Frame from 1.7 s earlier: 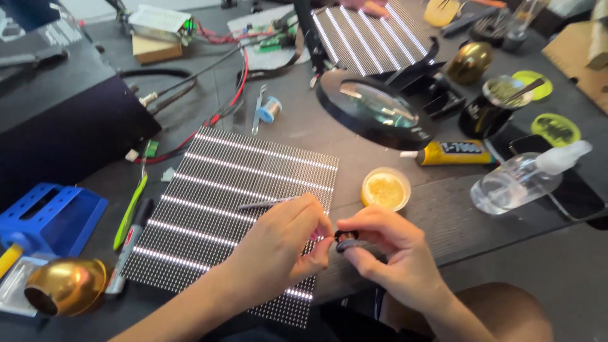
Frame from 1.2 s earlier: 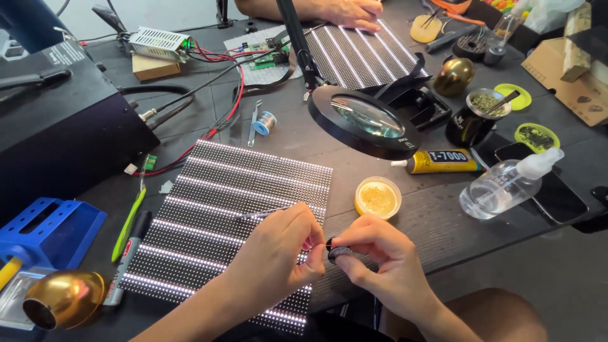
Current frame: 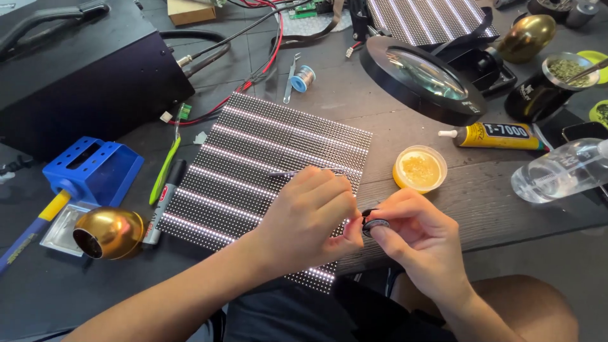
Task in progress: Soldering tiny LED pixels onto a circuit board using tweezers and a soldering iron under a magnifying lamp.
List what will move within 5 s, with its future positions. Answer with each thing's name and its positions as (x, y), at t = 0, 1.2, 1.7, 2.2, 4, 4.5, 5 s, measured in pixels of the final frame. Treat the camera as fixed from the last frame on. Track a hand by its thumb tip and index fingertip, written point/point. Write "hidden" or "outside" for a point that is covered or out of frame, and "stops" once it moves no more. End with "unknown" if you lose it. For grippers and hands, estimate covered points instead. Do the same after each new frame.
small round tin with red and white label: (374, 223) (293, 271) (280, 249) (285, 245) (293, 246) (296, 249) (304, 259)
black magnifying lamp: (422, 80) hidden hidden hidden (362, 155) (354, 159) (367, 158)
left hand: (355, 212)/(344, 216) (289, 305)/(261, 265) (278, 294)/(260, 272) (289, 286)/(290, 257) (302, 294)/(293, 246) (303, 294)/(296, 248) (292, 326)/(292, 255)
right hand: (375, 229)/(375, 220) (291, 261)/(289, 272) (286, 248)/(273, 246) (415, 193)/(436, 194) (410, 218)/(412, 189) (398, 217)/(397, 195) outside

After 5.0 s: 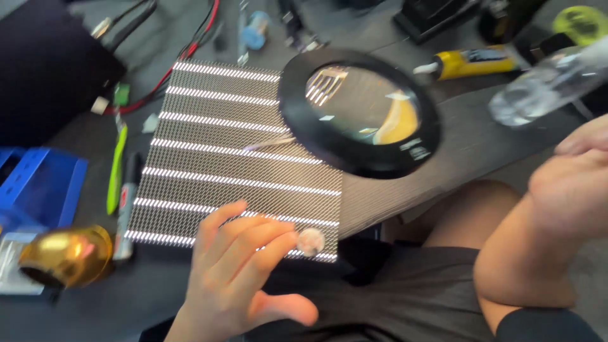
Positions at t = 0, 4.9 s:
left hand: (316, 319)/(296, 240) (219, 96)/(212, 58)
right hand: outside/(606, 158) outside/(546, 207)

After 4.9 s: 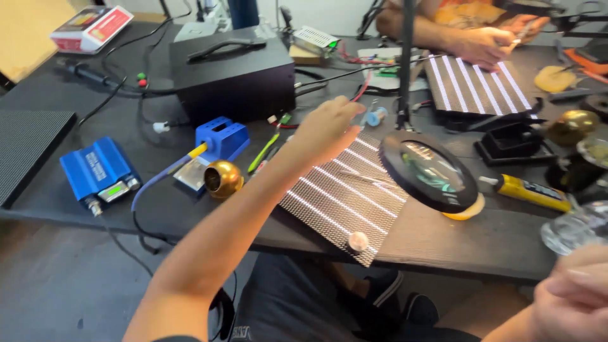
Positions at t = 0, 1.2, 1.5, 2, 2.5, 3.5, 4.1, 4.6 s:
blue spool of solder wire: (376, 116) (368, 164) (397, 259) (403, 272) (413, 291) (464, 282) (477, 295) (382, 258)
blue and yellow soldering iron: (188, 158) (188, 158) (188, 158) (188, 158) (188, 158) (184, 158) (125, 170) (292, 212)
left hand: (356, 129)/(362, 112) (373, 182)/(358, 150) (401, 287)/(376, 247) (384, 270)/(386, 259) (379, 292)/(390, 281) (165, 176)/(171, 173) (103, 200)/(102, 184) (284, 183)/(285, 182)
right hand: outside/(556, 293) (459, 275)/(483, 247) (394, 293)/(416, 244) (403, 285)/(415, 265) (387, 294)/(413, 280) (430, 296)/(476, 267) (451, 317)/(491, 278) (370, 259)/(386, 253)

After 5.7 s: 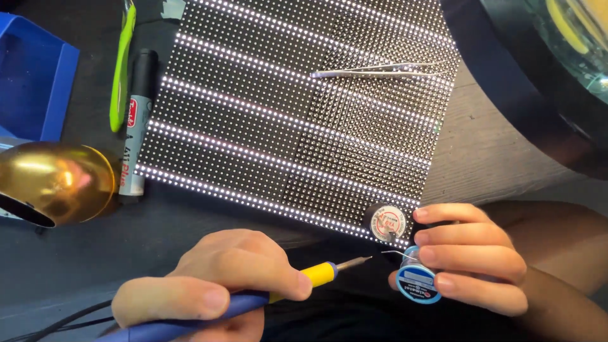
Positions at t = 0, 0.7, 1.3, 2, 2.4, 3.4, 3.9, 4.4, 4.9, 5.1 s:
blue spool of solder wire: (419, 278) (414, 286) (413, 282) (412, 281) (413, 283) (413, 283) (414, 283) (414, 283) (452, 274) (476, 198)
blue and yellow soldering iron: (261, 297) (287, 271) (291, 263) (292, 253) (295, 256) (294, 256) (293, 254) (296, 255) (289, 290) (282, 330)
left hand: (186, 335)/(203, 291) (232, 299)/(227, 275) (241, 292)/(234, 272) (242, 286)/(230, 266) (241, 285)/(234, 267) (240, 291)/(230, 270) (239, 285)/(234, 265) (240, 288)/(236, 266) (233, 311)/(231, 284) outside/(219, 307)
right hand: (397, 281)/(449, 278) (399, 283)/(441, 286) (403, 278)/(437, 279) (405, 276)/(435, 276) (401, 276)/(436, 278) (399, 277)/(438, 278) (399, 277)/(438, 278) (398, 276)/(440, 279) (434, 279)/(495, 268) (462, 220)/(507, 194)

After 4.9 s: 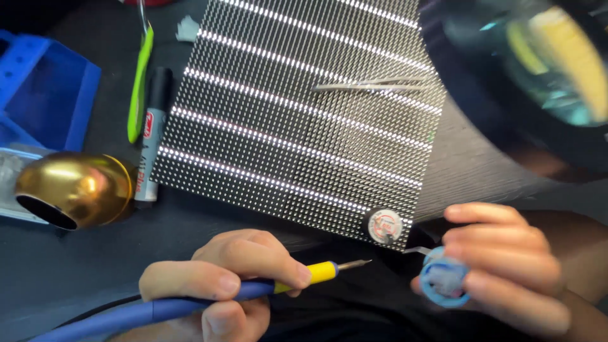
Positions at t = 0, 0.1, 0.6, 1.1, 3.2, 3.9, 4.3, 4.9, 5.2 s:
blue spool of solder wire: (445, 279) (471, 205) (496, 153) stops
blue and yellow soldering iron: (266, 287) (258, 309) outside outside outside hidden outside hidden hidden
plastic tub of amber flux: hidden hidden outside outside (589, 130) (574, 115) stops
left hand: (221, 306)/(221, 283) (209, 340)/(210, 303) outside outside outside unknown
right hand: (422, 284)/(477, 273) (451, 227)/(492, 201) (534, 184)/(575, 157) (579, 141)/outside outside outside outside outside outside

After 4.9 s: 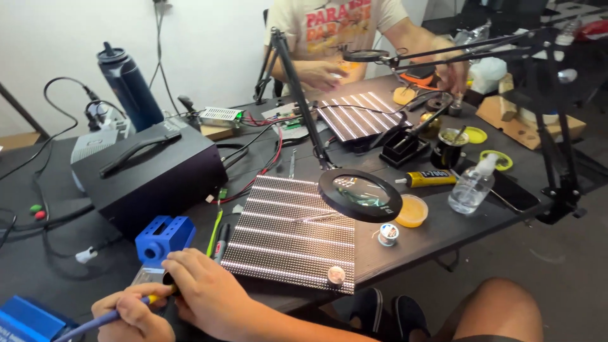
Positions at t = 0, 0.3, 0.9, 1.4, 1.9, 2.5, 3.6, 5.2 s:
blue and yellow soldering iron: (123, 310) (127, 305) (141, 305) (140, 303) (145, 300) (145, 297) (154, 298) (121, 310)
left hand: (130, 287)/(157, 286) (143, 281)/(164, 288) (150, 308)/(166, 293) (156, 300)/(169, 285) (145, 285)/(176, 286) (135, 285)/(171, 287) (150, 287)/(165, 290) (140, 293)/(146, 299)
right hand: (183, 301)/(163, 265) (184, 299)/(168, 262) (186, 298)/(168, 264) (187, 296)/(170, 261) (188, 294)/(174, 259) (190, 297)/(176, 258) (192, 293)/(178, 255) (193, 295)/(177, 262)

